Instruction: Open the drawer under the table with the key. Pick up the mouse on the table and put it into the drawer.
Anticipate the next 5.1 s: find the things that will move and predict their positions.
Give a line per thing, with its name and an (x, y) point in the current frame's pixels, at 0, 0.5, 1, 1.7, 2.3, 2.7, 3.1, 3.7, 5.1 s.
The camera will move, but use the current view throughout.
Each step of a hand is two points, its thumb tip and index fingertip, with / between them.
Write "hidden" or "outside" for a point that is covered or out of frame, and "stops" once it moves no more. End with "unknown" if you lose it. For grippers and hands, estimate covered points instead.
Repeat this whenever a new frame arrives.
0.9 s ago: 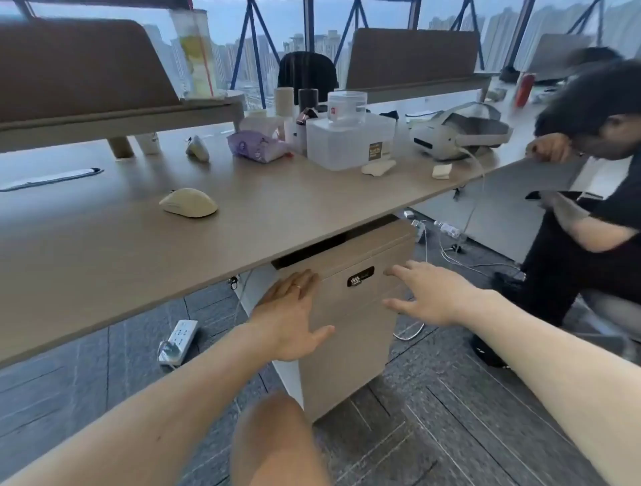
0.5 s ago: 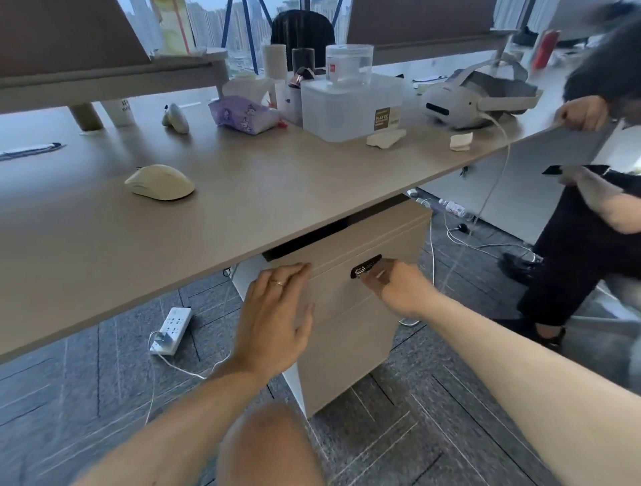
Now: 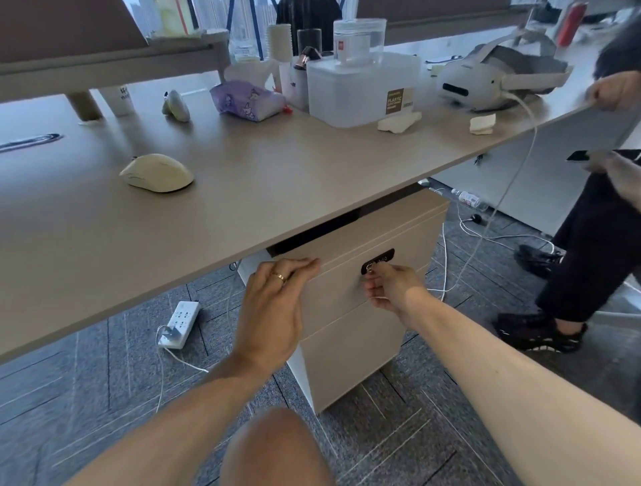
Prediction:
beige drawer with black lock: (369, 271) (379, 277) (416, 312) (432, 333) stops
cream computer mouse: (157, 172) (157, 172) (157, 172) (157, 172) (157, 172) (157, 172) (157, 172) (143, 180) (427, 276)
small metal key: (371, 269) (383, 281) (450, 341) (486, 374) (496, 383) stops
left hand: (290, 291)/(314, 261) (294, 289)/(317, 260) (296, 287)/(316, 264) (307, 292)/(317, 265) (345, 301)/(341, 260) (114, 235)/(118, 206) (104, 245)/(103, 213) (110, 243)/(101, 206) (381, 347)/(323, 244)
right hand: (374, 269)/(368, 278) (386, 279)/(379, 289) (459, 346)/(449, 361) (500, 383)/(488, 398) (507, 352)/(529, 402) (272, 220)/(313, 231) (139, 182)/(161, 153) (138, 189)/(124, 169) (422, 291)/(415, 257)

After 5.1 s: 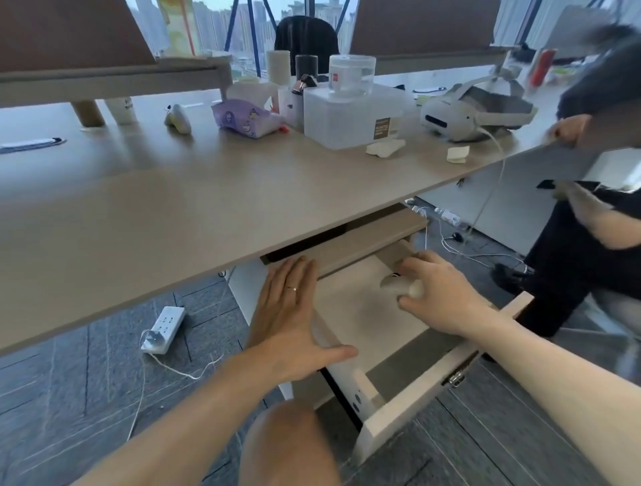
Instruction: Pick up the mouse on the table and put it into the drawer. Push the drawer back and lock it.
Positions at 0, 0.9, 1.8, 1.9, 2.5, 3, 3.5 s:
beige drawer with black lock: (416, 346) (416, 346) (416, 346) (415, 343) (391, 309) (363, 288) (367, 286)
cream computer mouse: (404, 287) (379, 308) (386, 310) (386, 310) (386, 310) hidden hidden
small metal key: (457, 380) (457, 380) (457, 380) (457, 380) (457, 380) (457, 380) (350, 279)
left hand: (360, 348)/(313, 255) (360, 346)/(313, 252) (358, 349)/(315, 255) (358, 347)/(316, 257) (352, 352)/(316, 257) (290, 294)/(311, 265) (283, 295)/(310, 266)
right hand: (398, 300)/(394, 270) (385, 339)/(366, 290) (432, 327)/(481, 281) (458, 339)/(504, 330) (404, 297)/(418, 298) (355, 271)/(371, 270) (355, 268)/(365, 264)

